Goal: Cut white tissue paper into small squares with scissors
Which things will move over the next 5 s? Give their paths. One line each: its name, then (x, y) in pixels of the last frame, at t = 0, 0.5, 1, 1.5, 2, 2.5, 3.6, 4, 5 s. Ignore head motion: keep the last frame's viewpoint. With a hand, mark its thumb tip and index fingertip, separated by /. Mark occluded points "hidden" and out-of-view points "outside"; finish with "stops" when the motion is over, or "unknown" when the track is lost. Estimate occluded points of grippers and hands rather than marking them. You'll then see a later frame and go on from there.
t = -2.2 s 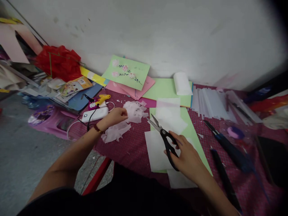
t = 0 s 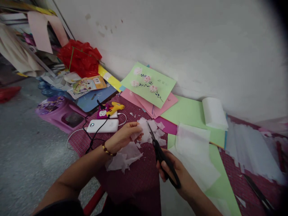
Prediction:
black-handled scissors: (159, 151) (159, 154) (158, 151) (159, 150) (161, 151) (160, 155) (158, 147) (163, 156) (180, 180)
ragged white tissue sheet: (125, 158) (125, 158) (125, 158) (125, 158) (125, 158) (125, 158) (125, 158) (125, 158) (129, 146)
small white tissue strip: (138, 132) (143, 127) (144, 126) (142, 132) (144, 130) (143, 133) (144, 125) hidden hidden
left hand: (144, 130)/(140, 130) (147, 130)/(145, 126) (148, 132)/(148, 126) (143, 135)/(142, 136) (145, 132)/(140, 135) (145, 134)/(140, 139) (141, 129)/(144, 128) (147, 140)/(154, 132) (129, 152)/(128, 151)
right hand: (162, 161)/(156, 154) (163, 164)/(155, 155) (163, 160)/(157, 157) (163, 159)/(157, 156) (166, 161)/(158, 152) (159, 166)/(157, 152) (171, 157)/(155, 153) (183, 168)/(156, 163) (199, 201)/(173, 184)

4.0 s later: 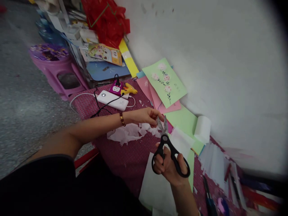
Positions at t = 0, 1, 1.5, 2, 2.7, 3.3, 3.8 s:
black-handled scissors: (165, 142) (170, 162) (184, 177) (179, 202) (169, 211) outside outside
ragged white tissue sheet: (126, 133) (139, 125) (152, 164) (145, 151) (148, 153) (143, 163) (143, 163)
left hand: (156, 126)/(164, 123) (142, 129)/(139, 128) (155, 180)/(157, 172) (140, 158)/(142, 143) (141, 155)/(141, 156) (144, 183)/(144, 181) (151, 151)/(155, 145)
right hand: (180, 153)/(157, 145) (180, 177)/(162, 164) (195, 202)/(174, 183) outside/(174, 205) outside/(162, 212) outside outside/(170, 214)

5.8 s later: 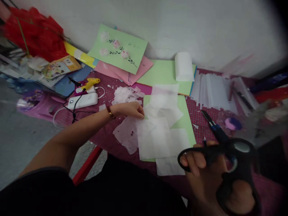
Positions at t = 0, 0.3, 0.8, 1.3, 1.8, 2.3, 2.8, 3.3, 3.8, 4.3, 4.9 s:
black-handled scissors: hidden (227, 144) (215, 142) (171, 144) (148, 130) (139, 117) (144, 118) (144, 118) (141, 118) (143, 120) (143, 122)
ragged white tissue sheet: (128, 134) (128, 134) (128, 134) (130, 128) (118, 109) (120, 106) (122, 108) (125, 106) (122, 111) (124, 112) (124, 116)
left hand: (141, 118)/(142, 120) (140, 118)/(141, 119) (131, 113)/(139, 115) (128, 126)/(128, 127) (109, 106)/(115, 106) (113, 111)/(115, 111) (114, 109)/(119, 106) (117, 108)/(120, 109) (119, 105)/(123, 108) (122, 109)/(124, 115) (124, 112)/(123, 117)

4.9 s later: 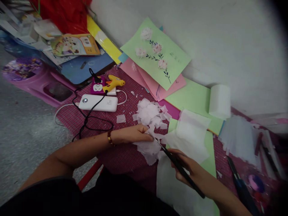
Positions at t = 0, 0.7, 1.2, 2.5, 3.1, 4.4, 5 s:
black-handled scissors: (175, 162) (179, 145) hidden (172, 162) (170, 161) (177, 151) (171, 155)
ragged white tissue sheet: (151, 144) (148, 133) (147, 125) (153, 135) (152, 135) (149, 121) (149, 122)
left hand: (154, 141)/(150, 146) (144, 137)/(146, 137) (141, 125)/(142, 123) (151, 142)/(149, 143) (152, 141)/(150, 144) (140, 122)/(144, 116) (143, 123)/(143, 116)
right hand: (172, 173)/(165, 153) (188, 161)/(173, 141) unknown

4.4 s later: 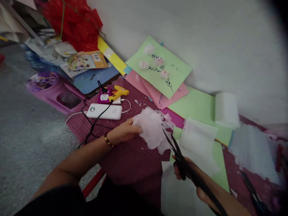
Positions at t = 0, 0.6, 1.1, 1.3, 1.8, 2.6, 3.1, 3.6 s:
black-handled scissors: (181, 162) (175, 167) (173, 163) (174, 165) (173, 167) (173, 168) (172, 159) (154, 159)
ragged white tissue sheet: (151, 130) (151, 130) (154, 131) (154, 132) (156, 134) (157, 136) (157, 137) (136, 123)
left hand: (143, 131)/(146, 125) (145, 132)/(146, 124) (149, 136)/(151, 128) (148, 130)/(149, 127) (153, 145)/(154, 143) (150, 140)/(151, 142) (151, 143)/(150, 143) (131, 122)/(129, 122)
right hand: (197, 189)/(174, 158) (180, 185)/(168, 160) (171, 174)/(165, 161) (172, 179)/(165, 157) (171, 179)/(164, 155) (170, 178)/(163, 155) (170, 169)/(164, 153) (161, 165)/(146, 157)

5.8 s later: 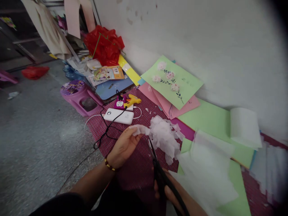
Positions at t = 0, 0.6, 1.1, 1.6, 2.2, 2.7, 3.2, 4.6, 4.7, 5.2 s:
black-handled scissors: (158, 170) (158, 170) (158, 165) (160, 161) (159, 165) (158, 164) (159, 160) (164, 161) (167, 162) (162, 169)
ragged white tissue sheet: (141, 130) (143, 136) (144, 139) (145, 138) (144, 135) (144, 136) (146, 135) (144, 136) (146, 135) (145, 140)
left hand: (137, 128)/(138, 127) (140, 135)/(138, 132) (141, 139)/(138, 135) (141, 138)/(139, 135) (146, 135)/(142, 135) (148, 134)/(143, 137) (148, 136)/(144, 138) (145, 136)/(142, 137) (145, 135)/(142, 136) (149, 138)/(146, 139)
right hand: (164, 186)/(152, 172) (166, 185)/(152, 173) (164, 176)/(152, 167) (163, 170)/(154, 161) (166, 179)/(155, 163) (160, 175)/(154, 161) (161, 170)/(155, 158) (183, 175)/(157, 165) (184, 180)/(161, 165) (163, 182)/(158, 164)

